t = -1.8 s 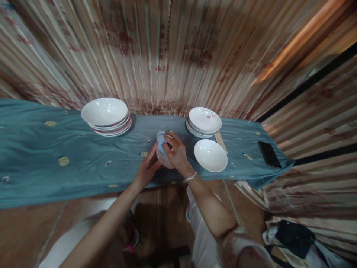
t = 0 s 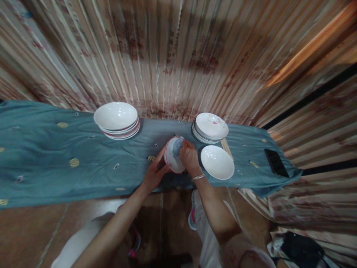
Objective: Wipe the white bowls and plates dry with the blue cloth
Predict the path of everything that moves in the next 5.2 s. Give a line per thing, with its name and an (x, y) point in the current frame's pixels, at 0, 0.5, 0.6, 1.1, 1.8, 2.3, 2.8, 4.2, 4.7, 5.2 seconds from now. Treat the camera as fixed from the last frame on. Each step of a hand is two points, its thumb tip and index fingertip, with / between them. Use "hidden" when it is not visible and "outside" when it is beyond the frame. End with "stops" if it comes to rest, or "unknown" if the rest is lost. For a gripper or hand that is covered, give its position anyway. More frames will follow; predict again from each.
white bowl with red flowers: (175, 156) (174, 155) (174, 155) (167, 153) (166, 151) (165, 151) (162, 149) (154, 153) stops
small blue cloth: (177, 147) (179, 152) (179, 152) (180, 153) (171, 168) (181, 161) (184, 154) (162, 132) (166, 139) (169, 145)
left hand: (172, 164)/(166, 146) (170, 163)/(165, 146) (169, 162)/(164, 146) (159, 157)/(155, 147) (156, 156)/(151, 147) (167, 168)/(172, 168) (164, 160)/(166, 159) (147, 150)/(154, 148) (144, 148)/(152, 147) (141, 150)/(150, 145)
right hand: (183, 146)/(179, 141) (185, 155)/(180, 153) (184, 155)/(180, 154) (185, 153)/(179, 150) (173, 164)/(166, 164) (185, 157)/(181, 158) (188, 152)/(188, 153) (158, 141)/(154, 133) unknown

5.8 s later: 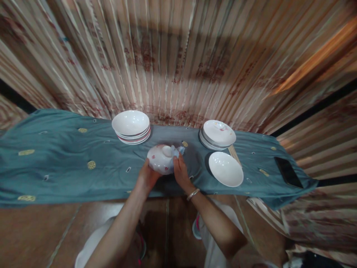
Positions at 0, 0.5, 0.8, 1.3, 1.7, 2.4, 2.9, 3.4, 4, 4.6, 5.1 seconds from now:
white bowl with red flowers: (162, 159) (161, 159) (161, 159) (162, 158) (164, 158) (168, 155) (175, 153) (171, 160) stops
small blue cloth: (177, 153) (176, 159) (174, 160) (167, 162) (161, 164) (160, 153) (165, 149) (177, 142) (183, 143) (183, 147) (183, 150)
left hand: (149, 155)/(156, 150) (151, 158)/(157, 152) (151, 159)/(156, 152) (151, 159)/(158, 154) (149, 159)/(158, 152) (151, 156)/(161, 151) (156, 154)/(165, 148) (159, 153)/(167, 149) stops
right hand: (174, 157)/(173, 149) (171, 168)/(175, 154) (169, 174)/(171, 159) (167, 179)/(161, 165) (165, 181)/(157, 167) (161, 172)/(154, 161) (164, 165)/(159, 154) (175, 154)/(172, 143) (182, 148)/(179, 139) (184, 147)/(180, 140) (185, 147)/(180, 142)

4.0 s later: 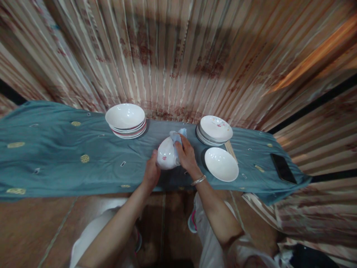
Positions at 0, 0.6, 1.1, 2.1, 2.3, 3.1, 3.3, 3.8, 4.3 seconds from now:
white bowl with red flowers: (168, 153) (168, 153) (167, 152) (163, 154) stops
small blue cloth: (178, 138) (179, 142) (179, 145) (177, 148) (178, 149) (176, 156) (175, 157) (171, 161) (165, 162)
left hand: (157, 150)/(162, 145) (157, 149)/(164, 147) (155, 149)/(162, 146) (148, 151)/(156, 145) (148, 152)/(155, 145) stops
right hand: (177, 142)/(174, 134) (180, 142)/(175, 135) (181, 142)/(176, 137) (178, 147)/(175, 144) (177, 149)/(176, 146) (170, 163)/(175, 151) (168, 168)/(174, 153) (167, 177)/(167, 160) (166, 179)/(159, 166)

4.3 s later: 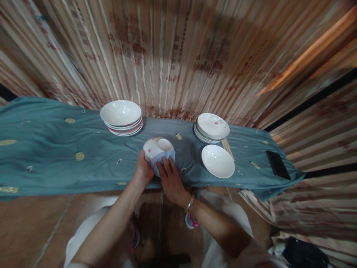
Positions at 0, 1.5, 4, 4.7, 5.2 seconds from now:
white bowl with red flowers: (158, 150) (168, 146) hidden (163, 150) (162, 153)
small blue cloth: (162, 159) (157, 145) (177, 140) (177, 143) (177, 145)
right hand: (163, 176)/(156, 164) (155, 162)/(151, 150) (179, 141)/(175, 136) (178, 141)/(173, 139) (178, 146)/(174, 143)

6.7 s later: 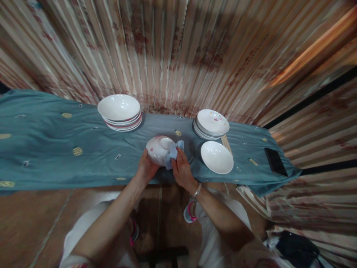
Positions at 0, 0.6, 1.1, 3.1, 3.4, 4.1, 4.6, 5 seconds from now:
small blue cloth: (174, 153) (165, 157) (158, 149) (176, 141) (175, 145) (174, 154) (167, 156) (160, 155)
right hand: (172, 159)/(172, 148) (166, 165)/(163, 156) (156, 162)/(153, 152) (179, 144)/(175, 144) unknown

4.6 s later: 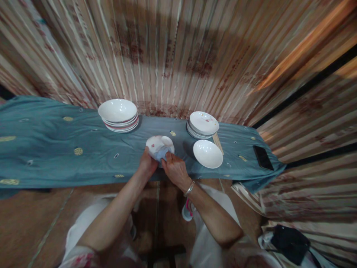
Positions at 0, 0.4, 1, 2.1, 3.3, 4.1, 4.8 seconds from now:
small blue cloth: (162, 153) (156, 153) (155, 157) (164, 174) (176, 146) (169, 140) (157, 139)
left hand: (147, 147)/(153, 141) (148, 147)/(156, 143) (151, 143)/(157, 145) (164, 155)/(166, 154) (155, 165)/(157, 146) (164, 165)/(149, 145) (164, 165)/(151, 146)
right hand: (161, 159)/(165, 153) (156, 160)/(157, 153) (157, 166)/(155, 164) (162, 171)/(164, 173) (182, 147)/(178, 145) (173, 141)/(169, 139) (160, 142)/(155, 139)

